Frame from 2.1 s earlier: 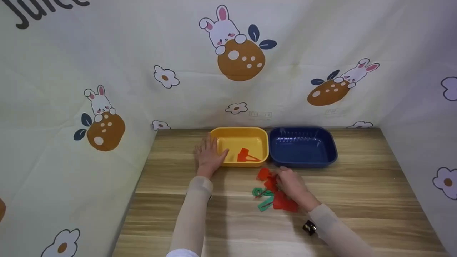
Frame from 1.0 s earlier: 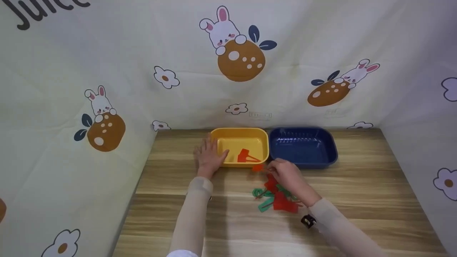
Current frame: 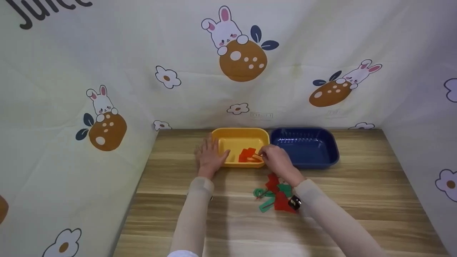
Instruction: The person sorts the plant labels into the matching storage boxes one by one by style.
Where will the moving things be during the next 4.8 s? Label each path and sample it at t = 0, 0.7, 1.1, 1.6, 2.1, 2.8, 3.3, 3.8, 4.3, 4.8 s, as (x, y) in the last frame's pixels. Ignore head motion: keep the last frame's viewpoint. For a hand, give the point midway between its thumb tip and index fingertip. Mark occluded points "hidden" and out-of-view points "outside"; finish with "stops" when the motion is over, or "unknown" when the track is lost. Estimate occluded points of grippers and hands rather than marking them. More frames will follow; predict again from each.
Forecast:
right hand: (259, 157) (252, 158) (253, 159) (255, 170) (265, 179) (282, 181) (283, 184) (285, 188) (285, 191) (287, 192)

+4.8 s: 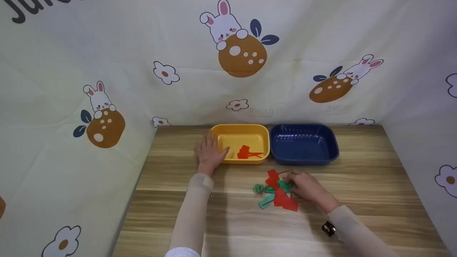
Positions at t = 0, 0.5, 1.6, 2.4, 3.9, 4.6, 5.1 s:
red T-shaped plant label: (291, 205) (288, 203) (287, 203) (281, 193) (247, 151) stops
right hand: (286, 188) (289, 189) (295, 192) (293, 183) (264, 149) (259, 155) (255, 153)

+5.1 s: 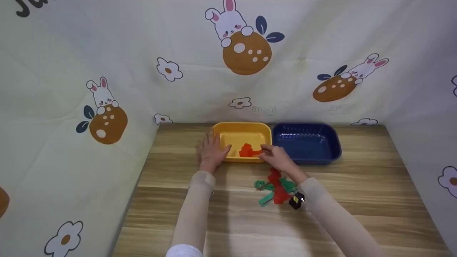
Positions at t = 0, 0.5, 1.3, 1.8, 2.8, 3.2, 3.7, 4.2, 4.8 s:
right hand: (257, 152) (262, 147) (263, 163) (262, 175) (256, 192) (254, 192) (255, 193) (261, 187) (269, 177)

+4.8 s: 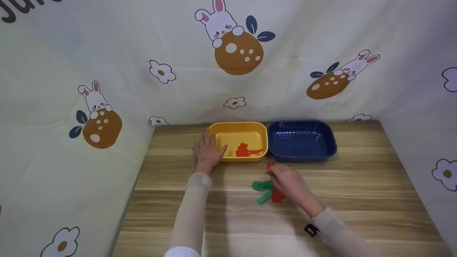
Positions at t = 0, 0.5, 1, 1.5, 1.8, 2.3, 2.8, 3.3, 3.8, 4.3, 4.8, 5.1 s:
red T-shaped plant label: (274, 177) (272, 169) (268, 165) (266, 158) (262, 153) (256, 152) (251, 152) (252, 148) stops
right hand: (265, 176) (268, 166) (268, 162) (264, 154) (261, 150) (255, 151) (252, 158) (253, 159) (257, 163) (257, 163) (267, 171) (272, 178)

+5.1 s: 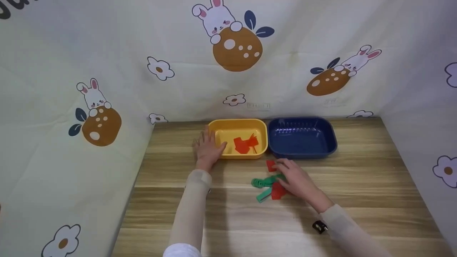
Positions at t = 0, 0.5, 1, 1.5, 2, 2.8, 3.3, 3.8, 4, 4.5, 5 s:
red T-shaped plant label: (278, 188) (278, 188) (278, 188) (279, 188) (278, 190) (277, 190) (274, 181) (264, 166) (259, 157) (248, 141) (241, 146)
right hand: (272, 175) (278, 185) (283, 194) (285, 195) (286, 194) (283, 196) (281, 188) (272, 173) (266, 164) (253, 148) (246, 150)

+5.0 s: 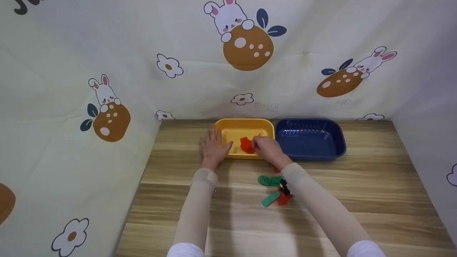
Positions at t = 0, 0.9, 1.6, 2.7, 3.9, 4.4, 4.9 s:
red T-shaped plant label: (285, 192) (285, 192) (285, 192) (283, 193) (285, 192) (289, 189) (292, 185)
right hand: (253, 150) (263, 157) (282, 189) (285, 196) (286, 197) (289, 196) (291, 193)

